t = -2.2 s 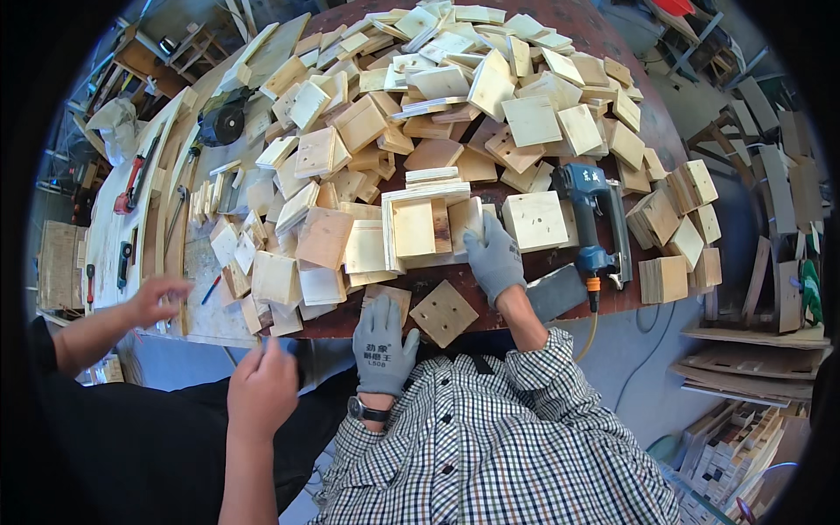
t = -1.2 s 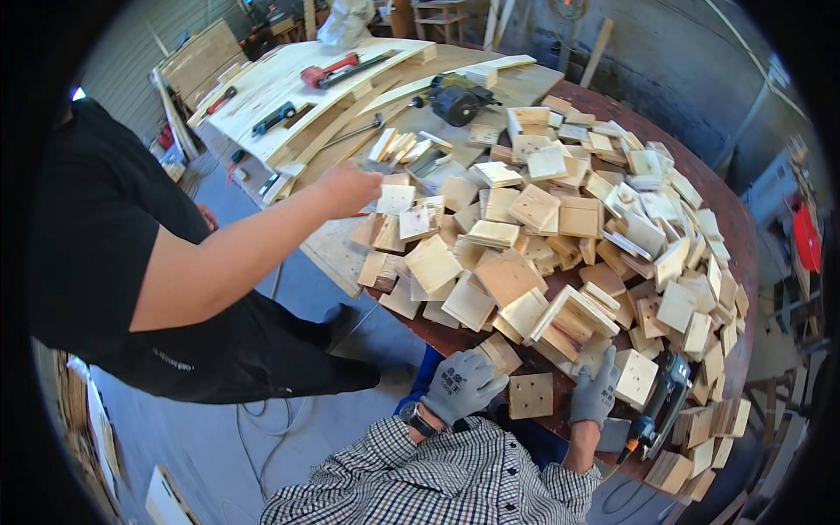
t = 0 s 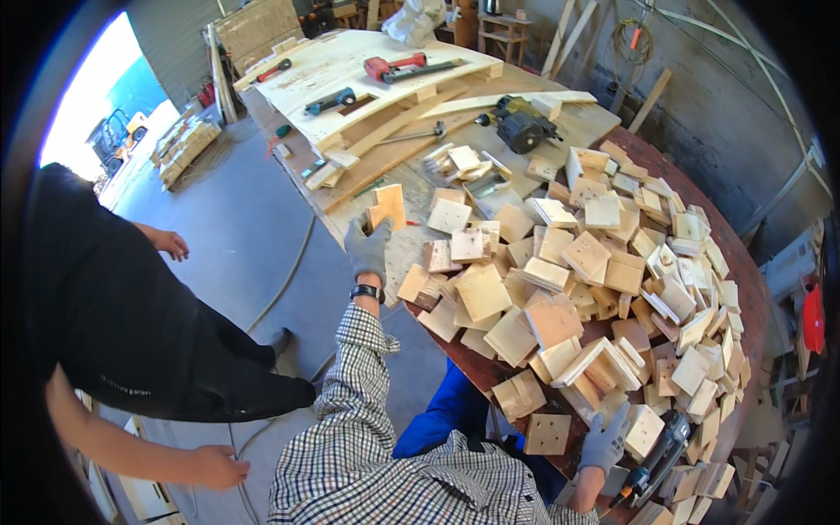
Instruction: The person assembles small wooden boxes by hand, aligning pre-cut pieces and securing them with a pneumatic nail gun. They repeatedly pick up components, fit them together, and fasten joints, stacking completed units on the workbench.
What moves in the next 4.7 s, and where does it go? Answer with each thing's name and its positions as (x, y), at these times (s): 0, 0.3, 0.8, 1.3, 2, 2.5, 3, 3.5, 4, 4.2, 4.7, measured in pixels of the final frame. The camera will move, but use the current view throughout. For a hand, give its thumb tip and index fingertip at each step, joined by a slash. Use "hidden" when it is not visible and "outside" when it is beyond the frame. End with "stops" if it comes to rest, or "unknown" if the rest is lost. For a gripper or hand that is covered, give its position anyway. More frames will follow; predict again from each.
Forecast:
notched square plywood piece: (388, 207) (371, 196) (378, 206) (377, 200) (379, 201) (609, 375) stops
left hand: (389, 219)/(378, 215) (370, 207)/(348, 192) (376, 214)/(359, 199) (375, 215)/(357, 197) (373, 211)/(359, 190) (514, 238)/(497, 206) (591, 400)/(587, 389) (573, 411)/(567, 408) (581, 407)/(588, 399) (581, 413)/(597, 397) (571, 409)/(587, 397)
right hand: (600, 419)/(629, 404) (598, 416)/(627, 400) (598, 415)/(626, 400) (596, 415)/(626, 399) (597, 414)/(625, 400) (594, 416)/(623, 402) (587, 413)/(618, 401) (585, 410)/(613, 400) (582, 411)/(610, 400) (584, 415)/(608, 403) (594, 413)/(616, 401)

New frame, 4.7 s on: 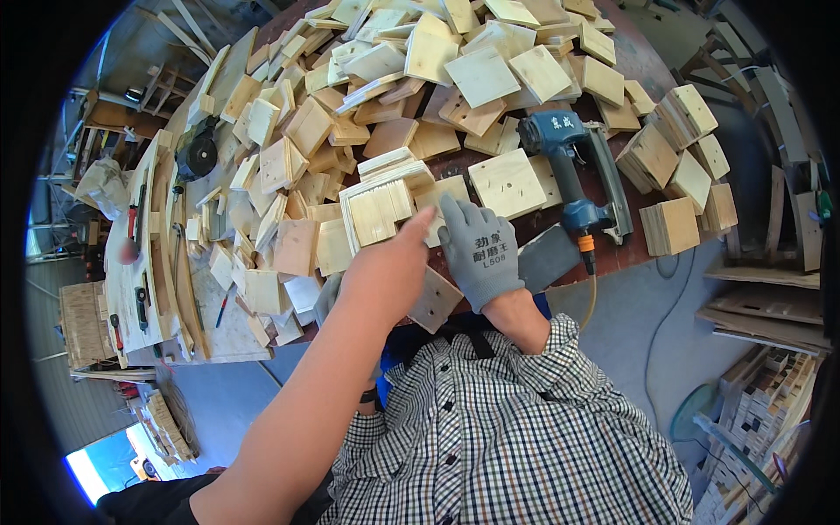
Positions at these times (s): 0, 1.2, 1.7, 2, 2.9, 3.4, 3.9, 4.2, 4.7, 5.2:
notched square plywood piece: (381, 213) (381, 213) (381, 213) (381, 213) (381, 213) (381, 213) (381, 213) (381, 213) (382, 213) (407, 212)
left hand: (411, 263)/(420, 230) (402, 253)/(408, 249) (419, 267)/(434, 247) (418, 263)/(432, 245) (411, 253)/(425, 219) (404, 251)/(422, 219) (359, 322)/(366, 306) (321, 316)/(319, 301) (376, 257)/(371, 252) (335, 362)/(333, 353)
right hand: (446, 230)/(449, 198) (442, 241)/(439, 197) (452, 250)/(456, 206) (450, 250)/(453, 206) (444, 230)/(438, 191) (439, 222)/(430, 188) (460, 259)/(470, 208) (432, 249)/(452, 196) (390, 247)/(415, 182) (441, 235)/(468, 169)

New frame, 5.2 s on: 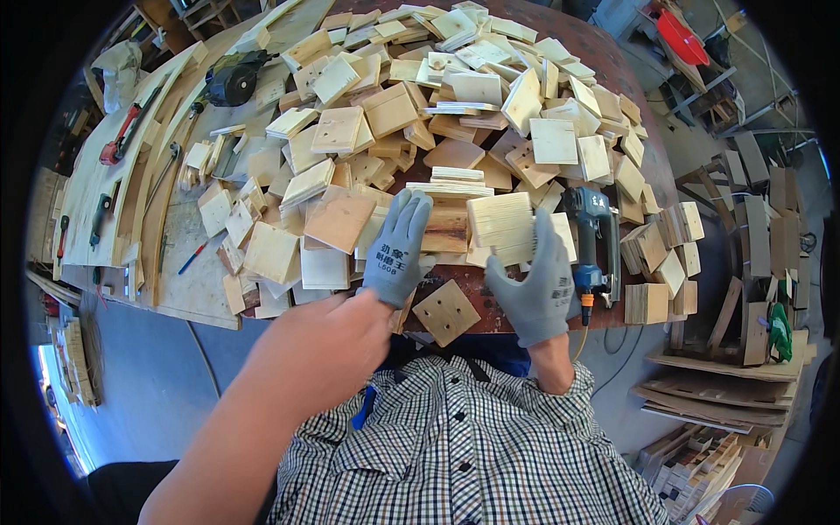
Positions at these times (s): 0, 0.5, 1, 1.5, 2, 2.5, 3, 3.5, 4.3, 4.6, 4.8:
notched square plywood piece: (503, 227) (563, 223) (566, 224) (520, 225) (538, 223) (477, 216) hidden hidden hidden hidden hidden
left hand: (364, 351)/(363, 341) (450, 274)/(455, 265) (438, 257)/(450, 239) (395, 257)/(413, 244) (419, 268)/(445, 257) (410, 324)/(424, 310) (444, 267)/(466, 250) (439, 272)/(456, 257) (403, 286)/(406, 279) (399, 282)/(400, 277) (416, 274)/(416, 269)
right hand: (494, 258)/(542, 211) (522, 249)/(571, 212) (507, 252)/(552, 220) (470, 261)/(512, 227) (484, 254)/(529, 222) (434, 259)/(472, 220) (459, 262)/(468, 240) (454, 265)/(460, 252) (455, 260)/(459, 224) (448, 259)/(455, 228) (448, 258)/(455, 228)

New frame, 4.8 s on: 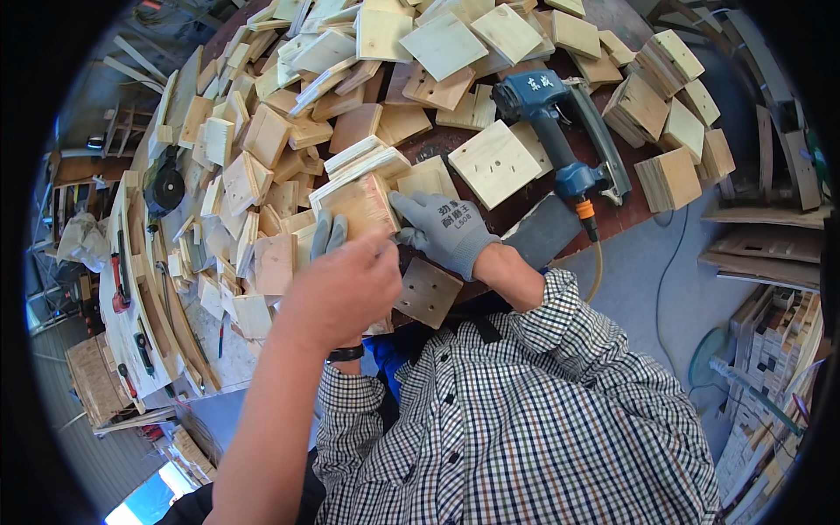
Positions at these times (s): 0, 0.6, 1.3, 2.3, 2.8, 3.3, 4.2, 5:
small pale rectangular wood piece: (427, 182) (427, 182) (427, 182) (427, 182) (427, 182) (425, 184) (388, 116) (397, 122)
left hand: (370, 273)/(369, 268) (354, 267)/(312, 249) (379, 261)/(352, 244) (375, 242)/(360, 208) (371, 238)/(361, 205) (384, 243)/(367, 205) (383, 238)/(366, 202) (375, 246)/(353, 207)
right hand: (404, 233)/(398, 197) (416, 229)/(413, 189) (422, 213)/(431, 166) (409, 231)/(416, 180) (394, 237)/(396, 192) (427, 231)/(427, 176) (421, 128)/(405, 107) (401, 236)/(402, 201)

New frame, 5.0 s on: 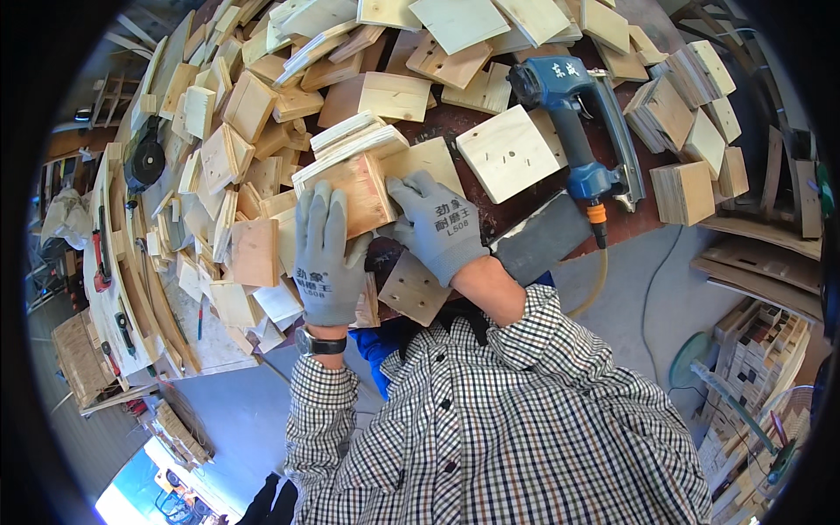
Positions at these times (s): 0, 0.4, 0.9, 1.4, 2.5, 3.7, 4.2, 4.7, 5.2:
left hand: (362, 234)/(338, 192) (360, 240)/(337, 200) (358, 241)/(335, 202) (366, 240)/(346, 201) (369, 232)/(364, 190) (374, 224)/(354, 189) (375, 226)/(342, 190) (421, 273)/(384, 243) (420, 236)/(403, 222)
right hand: (390, 225)/(393, 186) (393, 226)/(394, 190) (392, 224)/(393, 185) (405, 231)/(397, 182) (401, 223)/(398, 151) (613, 133)/(628, 99) (612, 125)/(633, 98) (403, 230)/(387, 178) (405, 204)/(379, 153)

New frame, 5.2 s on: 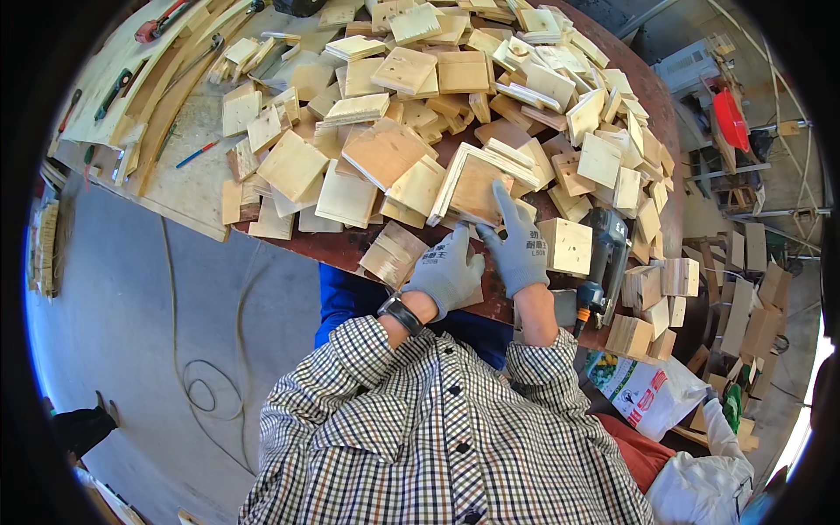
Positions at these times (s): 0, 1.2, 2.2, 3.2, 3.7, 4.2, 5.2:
left hand: (478, 257)/(465, 240) (482, 250)/(458, 250) (456, 227)/(468, 179) (471, 230)/(475, 183) (458, 226)/(469, 180) (448, 225)/(467, 181) (459, 221)/(473, 180)
right hand: (481, 229)/(499, 186) (483, 239)/(493, 190) (559, 244)/(576, 218) (578, 249)/(610, 254) (602, 256)/(625, 246) (487, 226)/(484, 206) (488, 227)/(491, 208)

